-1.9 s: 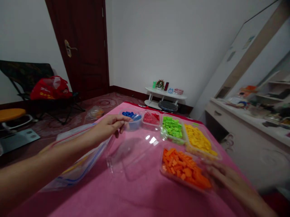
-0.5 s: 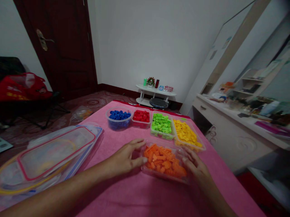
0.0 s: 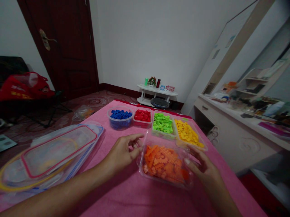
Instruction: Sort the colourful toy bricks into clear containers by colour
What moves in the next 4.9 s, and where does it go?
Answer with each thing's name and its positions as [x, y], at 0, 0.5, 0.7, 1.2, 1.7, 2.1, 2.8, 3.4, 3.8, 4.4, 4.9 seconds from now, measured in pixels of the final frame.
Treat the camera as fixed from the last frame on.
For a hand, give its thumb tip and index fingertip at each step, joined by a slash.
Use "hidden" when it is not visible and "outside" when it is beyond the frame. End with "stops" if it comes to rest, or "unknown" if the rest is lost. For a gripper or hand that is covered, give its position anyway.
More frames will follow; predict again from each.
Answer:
clear plastic lid: [166, 158] [171, 156] [168, 158] [166, 158] [198, 168] [222, 177] [219, 173] [219, 173] [222, 171] [228, 167] [227, 174]
container of orange bricks: [166, 166] [166, 166] [166, 166] [165, 162] [197, 173] [221, 181] [218, 178] [218, 178] [222, 180] stops
left hand: [143, 149]/[146, 138] [142, 147]/[150, 150] [138, 154]/[150, 153] [146, 151]/[142, 153] [180, 162]/[176, 167] [205, 170]/[201, 173] [188, 163]/[183, 170] [203, 166]/[199, 173] [197, 161]/[193, 158] [201, 166]/[195, 167] [202, 168]/[197, 171]
right hand: [185, 158]/[187, 147] [202, 159]/[203, 161] [196, 171]/[190, 172] [184, 157]/[184, 150] [217, 170]/[214, 162] [245, 179]/[242, 176] [238, 172]/[234, 169] [245, 178]/[242, 177] [258, 186]/[254, 183] [260, 183]/[257, 181] [257, 184]/[255, 182]

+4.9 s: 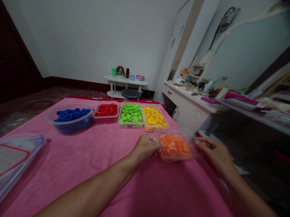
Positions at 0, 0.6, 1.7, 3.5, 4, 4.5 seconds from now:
clear plastic lid: [177, 143] [176, 144] [176, 145] [161, 138] stops
container of orange bricks: [175, 148] [175, 148] [175, 148] [161, 143] stops
small pink-rimmed lid: [9, 160] [9, 160] [9, 160] outside [39, 107] [84, 105]
left hand: [161, 145]/[158, 149] [162, 139]/[158, 147] [160, 139]/[160, 148] outside outside/[9, 99] [68, 102]/[74, 100]
right hand: [196, 141]/[196, 141] [195, 142]/[195, 142] [193, 146]/[193, 143] [85, 194]/[72, 199] [90, 193]/[78, 198] [90, 191]/[78, 197]

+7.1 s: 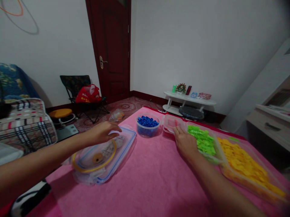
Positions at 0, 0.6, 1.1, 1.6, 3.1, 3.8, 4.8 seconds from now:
small pink-rimmed lid: [174, 125] [173, 126] [173, 126] [174, 124] [174, 122] [174, 116] [175, 123]
round yellow-rimmed lid: [94, 156] [95, 157] [90, 162] [119, 119] [151, 117] stops
left hand: [119, 134]/[122, 133] [103, 149]/[108, 136] [103, 146]/[100, 138] [113, 113]/[114, 108] [148, 125]/[156, 123] [146, 127]/[156, 124] [149, 127]/[156, 127]
right hand: [178, 135]/[174, 128] [167, 143]/[166, 133] [166, 148]/[161, 139] [174, 133]/[173, 124] [175, 129]/[172, 123] [178, 115]/[176, 113] [172, 135]/[170, 129]

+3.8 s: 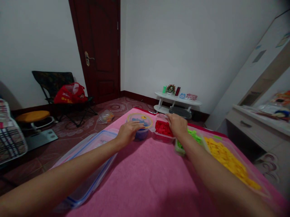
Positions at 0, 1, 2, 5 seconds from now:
small pink-rimmed lid: [164, 118] [165, 126] [168, 127] [168, 127]
blue-rimmed rectangular lid with writing: [88, 166] [88, 166] [88, 166] [248, 165]
container of yellow bricks: [231, 162] [231, 162] [231, 162] [237, 168]
left hand: [135, 131]/[146, 127] [138, 132]/[145, 131] [127, 130]/[131, 125] [245, 202]/[239, 172]
right hand: [168, 117]/[167, 115] [163, 138]/[160, 132] [155, 155]/[149, 150] unknown

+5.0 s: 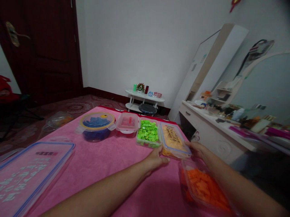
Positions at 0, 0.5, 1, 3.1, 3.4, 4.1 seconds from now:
blue-rimmed rectangular lid with writing: [174, 139] [181, 140] [175, 140] [181, 140] stops
blue-rimmed rectangular lid with writing and label: [31, 175] [31, 175] [31, 175] hidden [96, 140] [124, 162]
container of yellow bricks: [174, 143] [181, 145] [175, 144] [180, 145] stops
container of green bricks: [148, 133] [148, 133] [148, 133] hidden [111, 187] [111, 187]
left hand: [172, 163]/[173, 145] [181, 163]/[182, 151] [92, 186]/[106, 183] unknown

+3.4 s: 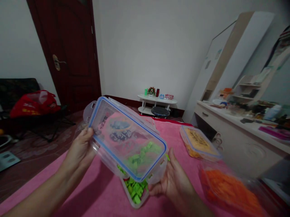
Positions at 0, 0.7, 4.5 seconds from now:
blue-rimmed rectangular lid with writing and label: [126, 139] [147, 158] [84, 159]
container of green bricks: [140, 172] [140, 172] [145, 162]
right hand: [168, 149]/[149, 155] [168, 143]/[171, 136] [166, 181]/[158, 164]

